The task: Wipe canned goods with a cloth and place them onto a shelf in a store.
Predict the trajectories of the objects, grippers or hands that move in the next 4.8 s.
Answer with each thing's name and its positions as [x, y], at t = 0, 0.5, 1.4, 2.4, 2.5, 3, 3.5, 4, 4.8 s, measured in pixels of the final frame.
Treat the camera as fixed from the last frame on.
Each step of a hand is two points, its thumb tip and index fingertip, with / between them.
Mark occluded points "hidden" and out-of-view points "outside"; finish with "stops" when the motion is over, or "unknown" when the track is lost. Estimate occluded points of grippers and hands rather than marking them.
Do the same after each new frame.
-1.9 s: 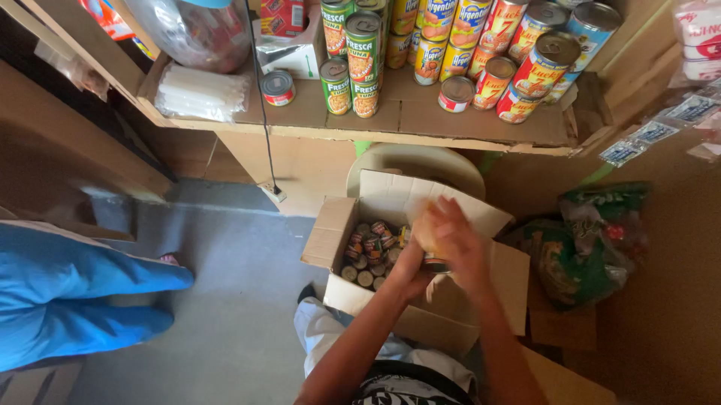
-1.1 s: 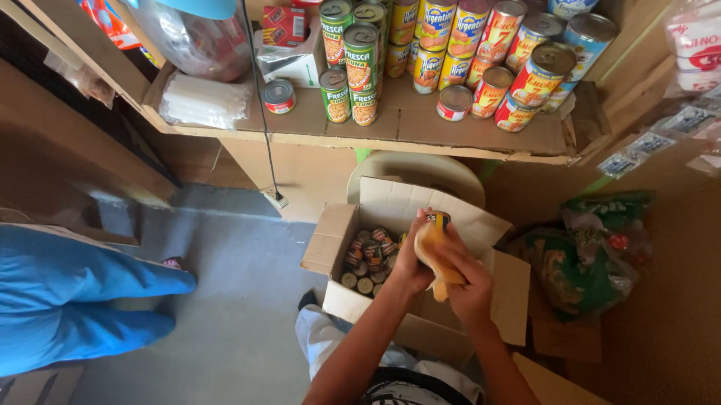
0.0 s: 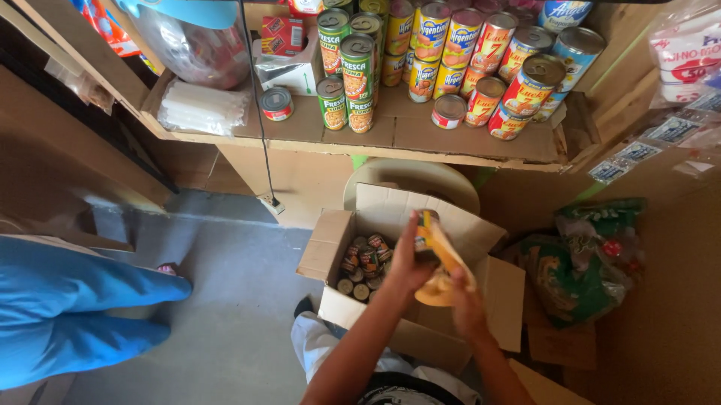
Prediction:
orange cloth: [444, 270] [453, 229] [401, 276] hidden hidden hidden hidden [386, 254] [397, 270]
green Young's Town sardine can: [426, 234] [448, 260] [383, 252] outside outside outside outside hidden hidden
left hand: [410, 215]/[434, 221] [444, 234]/[450, 228] [367, 244]/[378, 242] outside outside outside outside [406, 277]/[411, 267] [379, 286]/[379, 279]
right hand: [459, 269]/[447, 265] [482, 228]/[459, 228] [411, 287]/[395, 270] outside outside outside outside [411, 281]/[407, 269] [392, 279]/[397, 273]

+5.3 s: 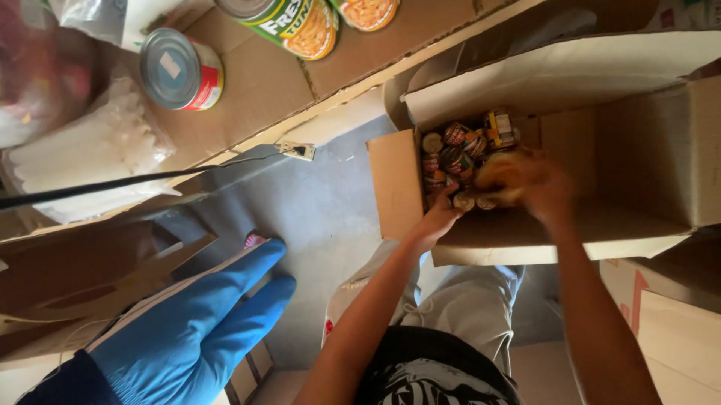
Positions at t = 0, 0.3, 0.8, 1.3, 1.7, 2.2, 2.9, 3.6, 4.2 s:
orange cloth: [505, 178] [584, 140] [580, 157] [590, 237] [654, 301] [719, 248] [695, 370] outside [660, 255]
green Young's Town sardine can: [499, 128] [499, 128] [527, 120] [529, 204] [569, 258] [606, 259] [598, 281] [625, 275] [656, 261]
left hand: [466, 208]/[458, 183] [457, 208]/[455, 185] [455, 215]/[453, 198] [511, 174]/[544, 171] [528, 226]/[620, 206] [590, 259]/[644, 227] [600, 290]/[680, 258] [626, 266]/[702, 280] [658, 266]/[690, 250]
right hand: [515, 186]/[525, 174] [590, 121]/[614, 107] [523, 123]/[537, 114] [614, 233]/[608, 219] [579, 398]/[676, 319] outside outside outside outside

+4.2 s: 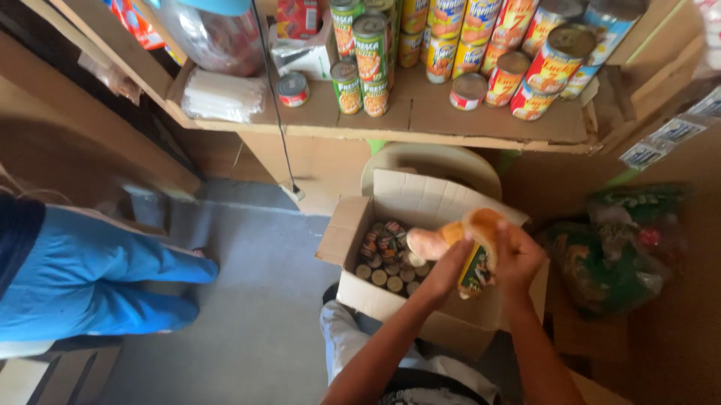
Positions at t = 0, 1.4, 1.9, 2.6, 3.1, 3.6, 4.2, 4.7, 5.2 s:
orange cloth: [467, 233] [516, 264] [498, 270] [500, 257] [497, 269] [448, 260] [457, 245] [501, 242] [443, 212]
green Young's Town sardine can: [475, 268] [469, 258] [474, 272] [475, 265] [461, 257] hidden hidden [464, 259] [444, 245]
left hand: [467, 242]/[484, 250] [459, 234]/[485, 241] [474, 251]/[488, 251] [472, 239]/[487, 241] [446, 233]/[474, 240] [449, 244]/[463, 238] [446, 236]/[469, 245] [473, 256]/[449, 223] [437, 229]/[446, 230]
right hand: [499, 225]/[497, 227] [484, 222]/[470, 222] [504, 218]/[487, 235] [493, 232]/[484, 232] [445, 248]/[456, 217] [466, 222]/[466, 230] [486, 231]/[476, 238] [531, 220]/[510, 217] [454, 241]/[453, 215]

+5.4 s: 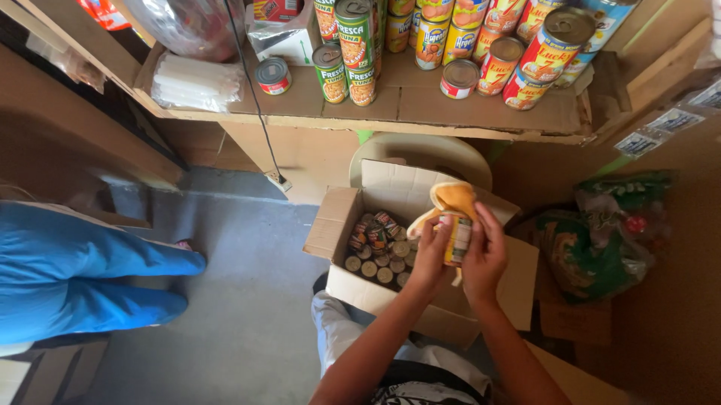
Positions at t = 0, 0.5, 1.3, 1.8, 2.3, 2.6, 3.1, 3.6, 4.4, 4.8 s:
orange cloth: [449, 202] [444, 250] hidden hidden hidden hidden hidden [436, 251] [440, 236] [434, 215]
green Young's Town sardine can: [455, 239] [416, 218] [577, 38] hidden outside outside hidden hidden hidden hidden
left hand: [440, 219]/[449, 218] [395, 205]/[419, 203] [560, 58]/outside outside outside outside outside [426, 212]/[440, 200] [382, 253]/[383, 252] [383, 250]/[388, 247]
right hand: [477, 224]/[480, 206] [447, 263]/[446, 256] [552, 84]/outside unknown

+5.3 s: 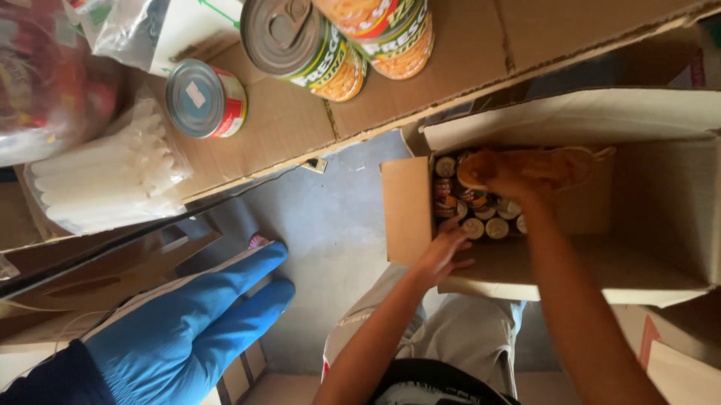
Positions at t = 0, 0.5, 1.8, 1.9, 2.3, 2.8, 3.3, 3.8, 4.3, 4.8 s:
orange cloth: [530, 169] [525, 190] outside outside outside outside [614, 306] [680, 330] [695, 394] [682, 385]
green Young's Town sardine can: [473, 194] hidden [608, 272] [608, 255] [610, 267] [548, 266] [567, 265] [595, 259] [592, 237] [580, 237]
left hand: [470, 240]/[465, 219] [449, 228]/[446, 221] [602, 266]/[663, 284] [607, 265]/[666, 277] [590, 298]/[637, 263] [511, 274]/[541, 244] [541, 271]/[566, 222] [601, 259]/[634, 258] [574, 242]/[619, 238] [603, 252]/[621, 241]
right hand: [475, 174]/[478, 152] [476, 203]/[490, 195] outside outside [654, 393]/[641, 380] [636, 383]/[608, 343] [632, 249]/[621, 230] [653, 297]/[640, 268] [708, 340]/[716, 327] [702, 344]/[709, 346]

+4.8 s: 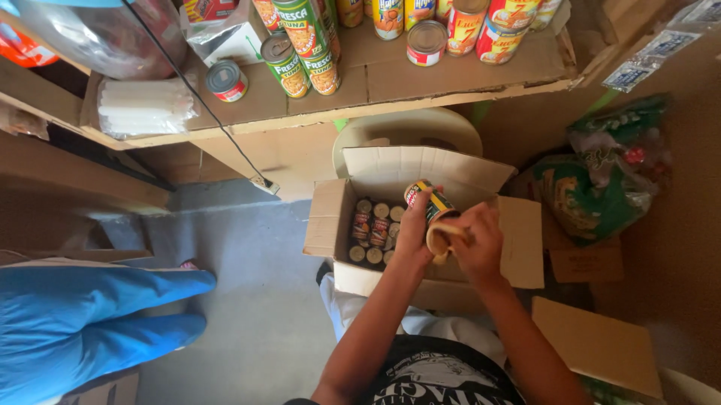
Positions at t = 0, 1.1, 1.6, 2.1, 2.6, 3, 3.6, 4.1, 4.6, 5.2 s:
orange cloth: [444, 239] [415, 203] [404, 202] [376, 208] [363, 211] [363, 211] hidden hidden hidden hidden
green Young's Town sardine can: [430, 204] [427, 215] [415, 218] [403, 221] [391, 224] [393, 160] outside hidden outside outside
left hand: [427, 189]/[439, 188] [443, 228]/[425, 189] [430, 220]/[403, 192] [420, 227]/[416, 214] [404, 224]/[396, 187] [369, 152]/[376, 125] outside unknown
right hand: [456, 222]/[456, 219] [441, 220]/[441, 218] [429, 221]/[428, 217] [410, 216]/[412, 213] [427, 205]/[430, 194] [421, 175]/[416, 152] outside unknown

